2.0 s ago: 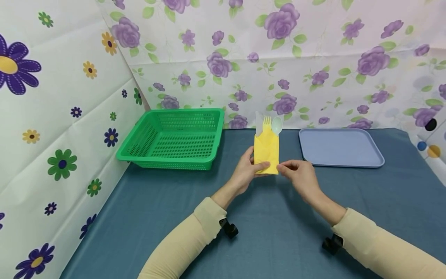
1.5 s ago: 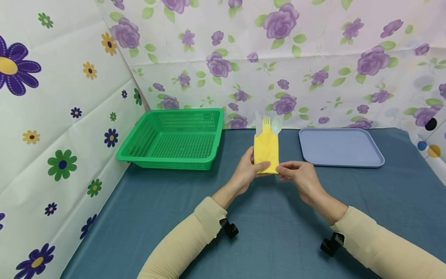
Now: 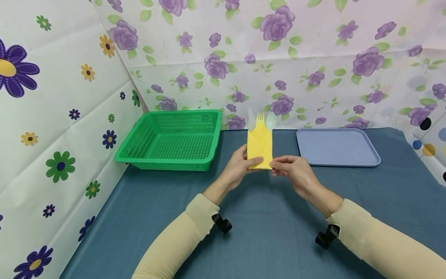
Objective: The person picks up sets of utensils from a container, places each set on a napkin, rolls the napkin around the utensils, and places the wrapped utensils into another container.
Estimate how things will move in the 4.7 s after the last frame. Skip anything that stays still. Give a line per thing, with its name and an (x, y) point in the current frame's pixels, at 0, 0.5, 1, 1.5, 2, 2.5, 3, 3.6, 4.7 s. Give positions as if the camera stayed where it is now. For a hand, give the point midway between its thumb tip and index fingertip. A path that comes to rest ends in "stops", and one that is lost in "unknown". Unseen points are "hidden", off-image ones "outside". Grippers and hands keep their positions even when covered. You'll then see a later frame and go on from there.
yellow napkin-wrapped utensil set: (260, 143) (243, 132) (234, 127) (224, 126) (217, 126) (214, 126) (209, 126) (203, 127) (199, 132)
left hand: (258, 151) (242, 142) (233, 137) (220, 135) (211, 132) (208, 133) (203, 132) (198, 132) (193, 136)
right hand: (266, 162) (250, 152) (241, 147) (231, 145) (224, 144) (219, 144) (214, 143) (214, 143) (212, 145)

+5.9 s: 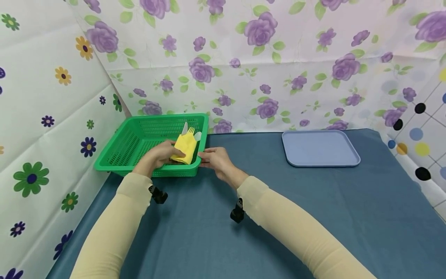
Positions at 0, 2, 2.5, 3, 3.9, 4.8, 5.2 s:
yellow napkin-wrapped utensil set: (186, 144) (191, 152) stops
left hand: (183, 149) (183, 156) (188, 162) stops

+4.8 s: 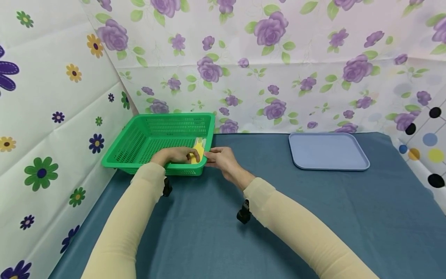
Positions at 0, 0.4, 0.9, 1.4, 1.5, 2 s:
left hand: (193, 161) (191, 161) (192, 158) (194, 155) (194, 152) unknown

